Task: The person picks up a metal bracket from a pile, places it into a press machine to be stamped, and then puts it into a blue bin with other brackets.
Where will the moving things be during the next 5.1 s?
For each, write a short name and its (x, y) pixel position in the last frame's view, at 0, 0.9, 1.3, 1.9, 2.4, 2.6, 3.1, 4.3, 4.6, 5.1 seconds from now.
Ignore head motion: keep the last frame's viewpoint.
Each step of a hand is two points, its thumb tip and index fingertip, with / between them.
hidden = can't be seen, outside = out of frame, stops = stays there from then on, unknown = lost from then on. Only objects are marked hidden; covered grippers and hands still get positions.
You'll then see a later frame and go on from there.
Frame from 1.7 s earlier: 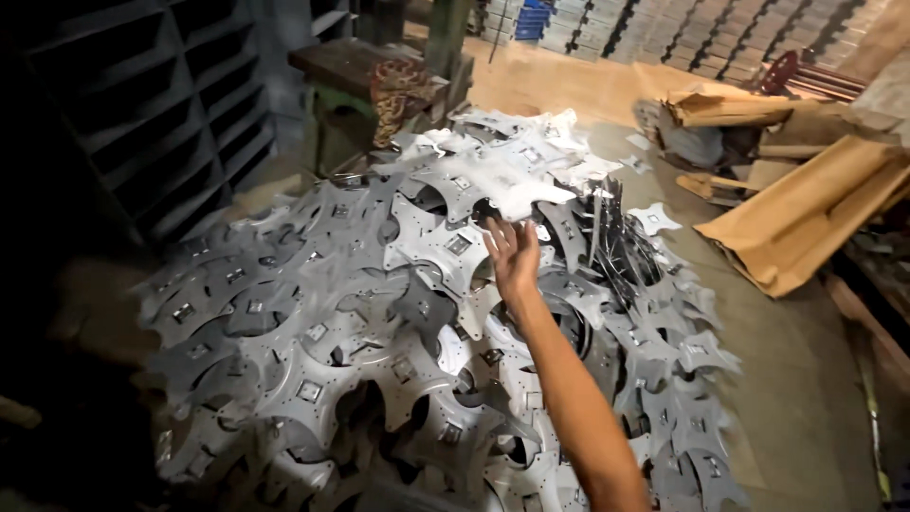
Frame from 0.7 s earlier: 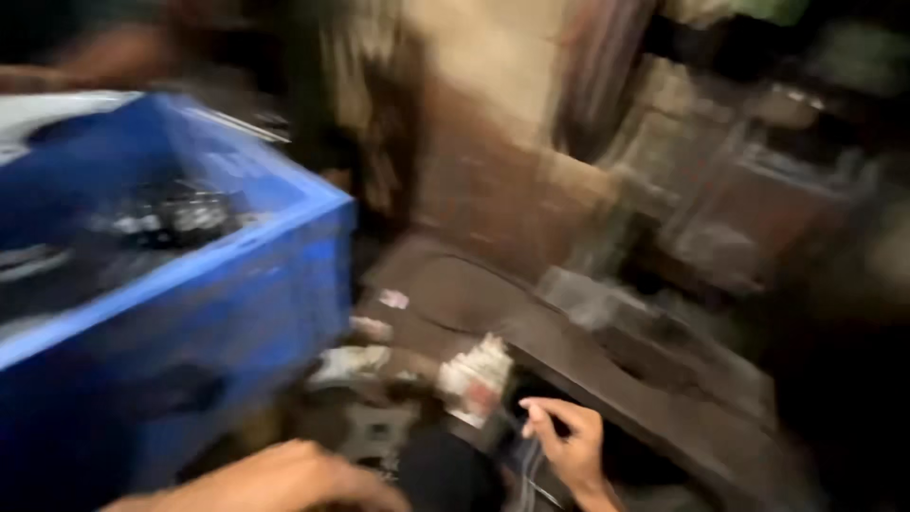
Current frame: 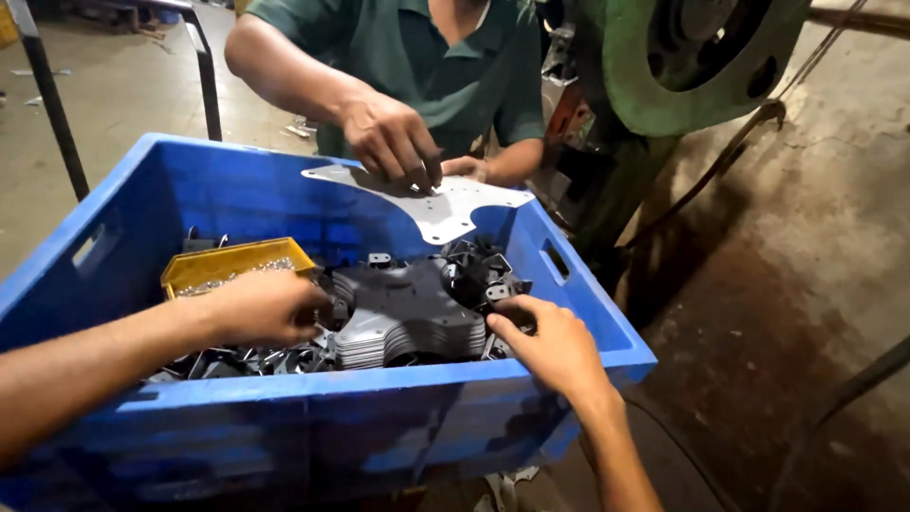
gray X-shaped metal bracket: (427, 196) (427, 196) (502, 225) (683, 374) outside outside outside outside outside outside
left hand: (312, 326)/(333, 305) (312, 386)/(333, 379) (319, 395)/(339, 390) (367, 337)/(381, 325) outside outside outside outside outside outside
right hand: (493, 315)/(501, 304) (566, 276)/(568, 258) (581, 270)/(561, 258) outside/(789, 480) outside outside outside outside outside outside

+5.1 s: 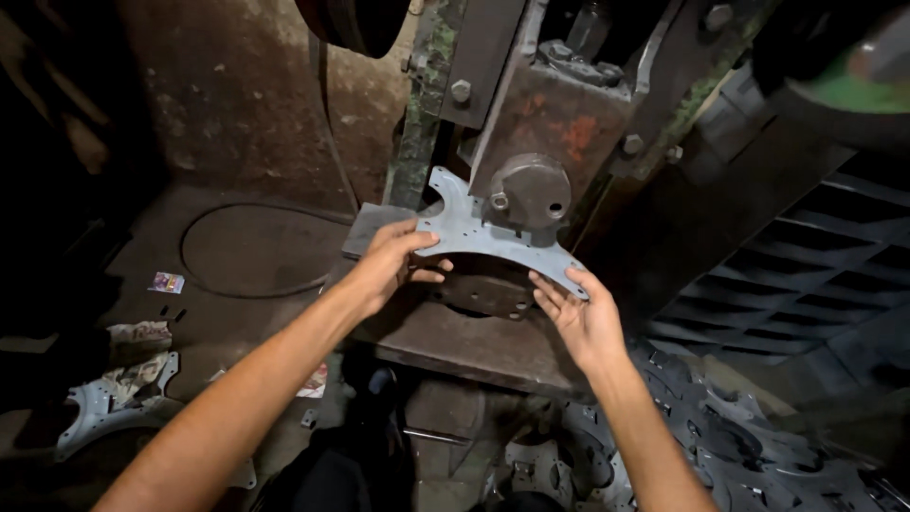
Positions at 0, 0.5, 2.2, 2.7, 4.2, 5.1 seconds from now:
left hand: (433, 233)/(445, 230) (428, 272)/(443, 258) unknown
right hand: (573, 270)/(557, 256) (571, 298)/(556, 285) outside/(502, 468) outside outside outside

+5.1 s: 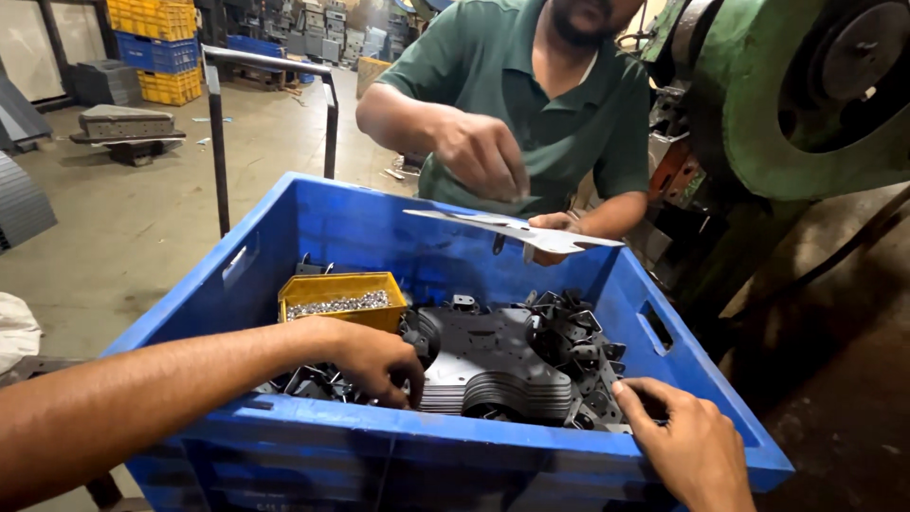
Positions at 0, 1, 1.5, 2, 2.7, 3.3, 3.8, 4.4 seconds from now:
gray X-shaped metal bracket: (512, 229) (512, 229) (620, 288) (653, 311) outside outside outside outside
right hand: (618, 391)/(629, 390) (646, 357)/(625, 371) (736, 348)/(695, 336) (762, 381)/(741, 368) outside unknown

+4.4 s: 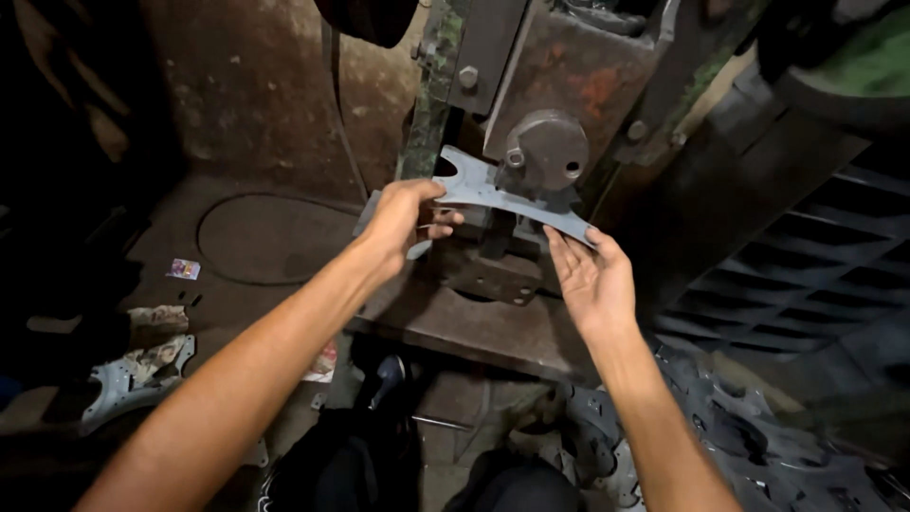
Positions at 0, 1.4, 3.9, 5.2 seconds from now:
gray X-shaped metal bracket: (512, 198) (511, 224) hidden hidden
left hand: (438, 185)/(451, 189) (440, 216)/(451, 221) unknown
right hand: (593, 230)/(575, 223) (588, 253)/(567, 248) (338, 497)/(320, 480) outside

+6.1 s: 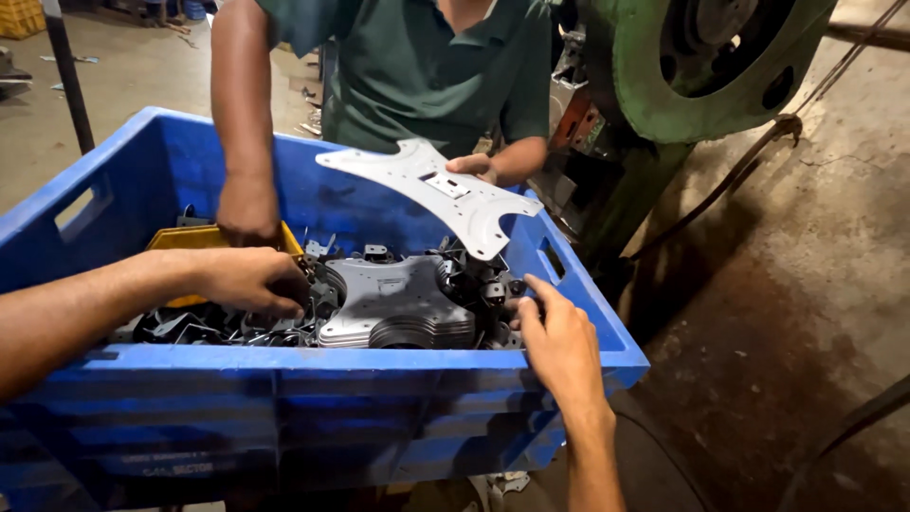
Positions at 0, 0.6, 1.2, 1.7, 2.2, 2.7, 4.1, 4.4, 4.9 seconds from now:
gray X-shaped metal bracket: (438, 189) (438, 189) (438, 189) (438, 189) (438, 189) (438, 189) (659, 322) outside outside
left hand: (296, 313)/(300, 310) (303, 289)/(303, 279) (301, 303)/(306, 295) (302, 308)/(304, 303) (304, 312)/(306, 307) (301, 315)/(304, 309) (387, 336)/(396, 332) (575, 459)/outside outside
right hand: (524, 298)/(528, 276) (505, 305)/(516, 291) (501, 307)/(513, 294) (502, 307)/(512, 294) (505, 303)/(514, 292) (506, 302)/(513, 292) (771, 426)/(768, 424) outside outside

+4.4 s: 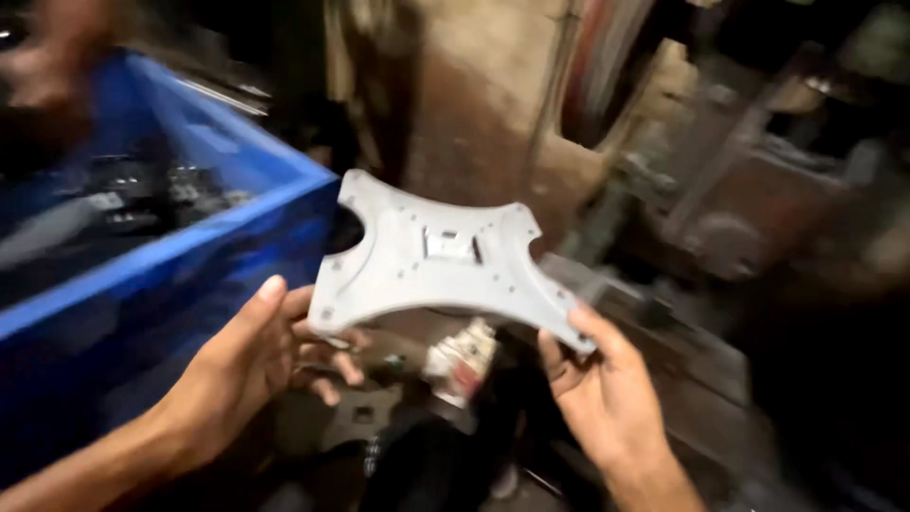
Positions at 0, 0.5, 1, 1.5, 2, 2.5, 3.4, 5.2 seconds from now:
gray X-shaped metal bracket: (446, 256) (715, 331) (691, 275) (685, 261) (684, 260) (674, 276) (730, 305) hidden
left hand: (285, 290)/(371, 317) (588, 337)/(597, 316) (606, 279)/(621, 270) (610, 258)/(626, 255) (612, 249)/(621, 252) (604, 271)/(616, 270) (647, 281)/(653, 293) unknown
right hand: (581, 313)/(567, 296) (768, 422)/(749, 398) (753, 348)/(740, 337) (760, 326)/(745, 316) (765, 320)/(748, 313) (749, 339)/(731, 329) (820, 380)/(774, 367) outside

